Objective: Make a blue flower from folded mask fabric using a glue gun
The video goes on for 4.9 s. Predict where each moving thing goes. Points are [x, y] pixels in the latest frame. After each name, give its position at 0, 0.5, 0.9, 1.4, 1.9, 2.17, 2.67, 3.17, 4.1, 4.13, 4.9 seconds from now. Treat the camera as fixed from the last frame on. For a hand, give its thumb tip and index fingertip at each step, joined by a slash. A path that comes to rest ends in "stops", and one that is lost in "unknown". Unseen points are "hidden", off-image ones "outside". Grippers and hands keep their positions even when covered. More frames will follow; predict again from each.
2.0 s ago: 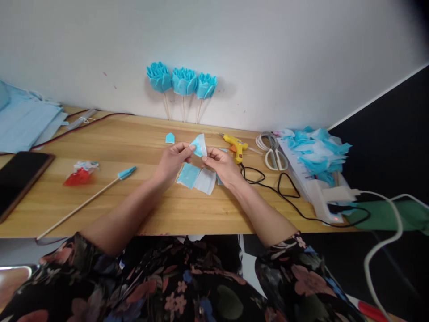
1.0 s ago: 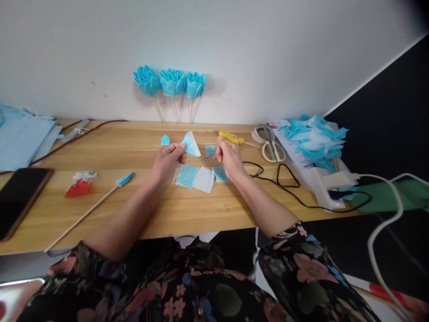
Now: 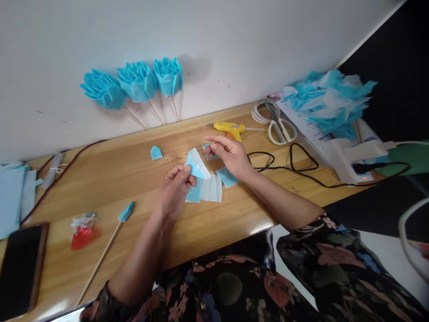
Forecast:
folded blue and white mask fabric petal: [197, 165] [188, 159] [202, 169] [207, 176] [203, 175] [201, 172] [203, 171] [205, 168] [201, 173] [201, 173] [201, 169]
left hand: [192, 164]/[187, 175] [183, 160]/[179, 172] [198, 168]/[192, 178] [203, 173]/[198, 182] [202, 173]/[195, 181] [200, 172]/[194, 179] [204, 173]/[197, 180] unknown
right hand: [210, 143]/[202, 139] [218, 137]/[206, 147] [211, 147]/[200, 146] [200, 166]/[192, 158] [204, 159]/[192, 156] [208, 150]/[194, 148] [203, 169]/[189, 156] [206, 166]/[190, 154] [204, 174]/[188, 163] [204, 174]/[188, 163] [204, 165]/[191, 155]

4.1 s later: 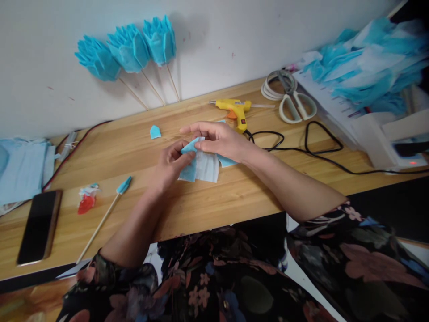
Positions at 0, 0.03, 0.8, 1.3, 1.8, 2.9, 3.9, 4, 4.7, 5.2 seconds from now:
folded blue and white mask fabric petal: [193, 147] [193, 147] [194, 144] [190, 142] [178, 135] [194, 143] [188, 145] [189, 144] [196, 145] [195, 147]
left hand: [196, 152]/[191, 156] [196, 152]/[191, 157] [193, 147]/[189, 156] [189, 143]/[186, 154] [177, 133]/[174, 147] [193, 143]/[192, 158] [188, 141]/[186, 156] [189, 142]/[187, 157] [195, 143]/[197, 152] [194, 144]/[193, 154]
right hand: [195, 147]/[179, 136] [195, 147]/[179, 136] [196, 138]/[184, 128] [196, 126]/[185, 121] [196, 138]/[178, 128] [192, 134]/[195, 134] [196, 135]/[184, 132] [196, 134]/[184, 122] [193, 140]/[186, 126] [194, 140]/[185, 131]

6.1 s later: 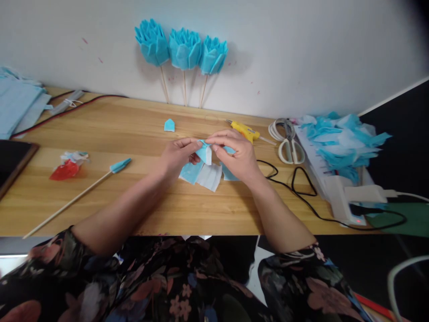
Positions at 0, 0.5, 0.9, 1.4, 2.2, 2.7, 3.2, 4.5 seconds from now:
folded blue and white mask fabric petal: [204, 152] [205, 149] [202, 149] [202, 149] [202, 149] [205, 150] [206, 150] [198, 143]
left hand: [205, 143]/[203, 149] [204, 137]/[204, 146] [204, 141]/[202, 145] [203, 136]/[200, 147] [206, 142]/[204, 145] [208, 143]/[205, 146] [204, 141]/[200, 149] [198, 137]/[195, 142]
right hand: [215, 145]/[203, 145] [216, 145]/[201, 141] [215, 146]/[200, 141] [214, 146]/[200, 141] [211, 143]/[208, 134] [209, 145]/[209, 135] [210, 145]/[210, 134] [203, 153]/[197, 156]

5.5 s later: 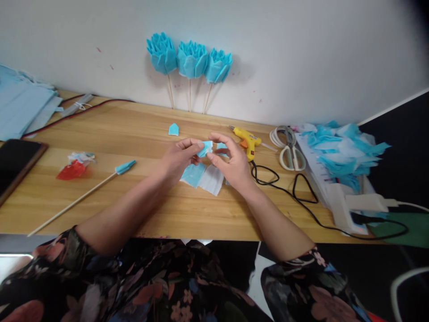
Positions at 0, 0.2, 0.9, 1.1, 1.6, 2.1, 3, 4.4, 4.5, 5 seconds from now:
left hand: [207, 144]/[204, 149] [207, 145]/[204, 148] [207, 144]/[202, 149] [204, 141]/[200, 147] [206, 143]/[203, 150] [204, 140]/[201, 147] [206, 142]/[203, 150] [201, 137]/[197, 145] [201, 137]/[197, 145] [206, 140]/[201, 148]
right hand: [208, 154]/[208, 135] [208, 154]/[209, 134] [210, 153]/[212, 131] [213, 151]/[213, 134] [216, 149]/[212, 139] [216, 151]/[210, 144] [212, 151]/[211, 154] [213, 149]/[212, 152] [215, 149]/[211, 150] [211, 152]/[210, 153]

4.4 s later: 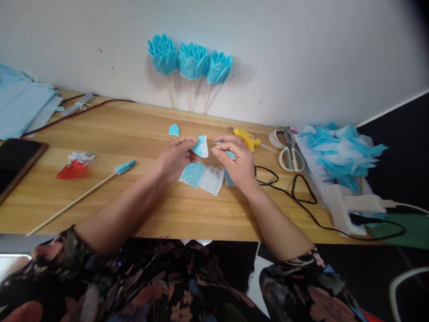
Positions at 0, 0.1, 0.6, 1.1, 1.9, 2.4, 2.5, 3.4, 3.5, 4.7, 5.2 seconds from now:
folded blue and white mask fabric petal: [201, 147] [201, 147] [204, 147] [205, 148] [207, 149] [207, 148] [208, 148] [210, 150] stops
left hand: [201, 137]/[197, 145] [201, 137]/[197, 145] [206, 140]/[201, 148] [208, 141]/[202, 150] [210, 143]/[203, 151] [208, 141]/[202, 148] [209, 143]/[203, 148] [208, 146]/[204, 146] [208, 148]/[205, 147] [208, 153]/[210, 155] [211, 151]/[205, 139]
right hand: [213, 150]/[212, 152] [215, 149]/[211, 151] [211, 152]/[210, 154] [210, 151]/[212, 153] [211, 151]/[215, 155] [212, 150]/[214, 138] [211, 151]/[213, 133] [210, 151]/[209, 136] [210, 151]/[208, 136] stops

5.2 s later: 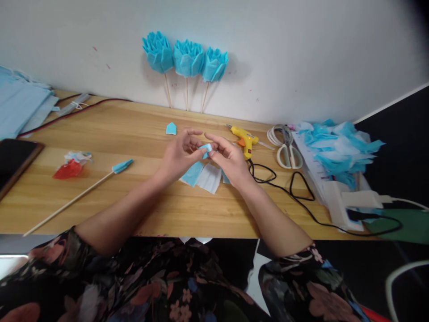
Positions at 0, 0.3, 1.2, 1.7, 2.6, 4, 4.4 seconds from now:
left hand: [208, 149]/[202, 137] [206, 149]/[202, 136] [211, 151]/[205, 154] [205, 151]/[201, 154] [207, 155]/[202, 159] [208, 154]/[201, 156] [205, 153]/[199, 156]
right hand: [206, 151]/[202, 136] [210, 146]/[205, 135] [208, 150]/[206, 132] [205, 153]/[201, 136] [214, 142]/[206, 135] [207, 151]/[204, 134] [207, 150]/[202, 136]

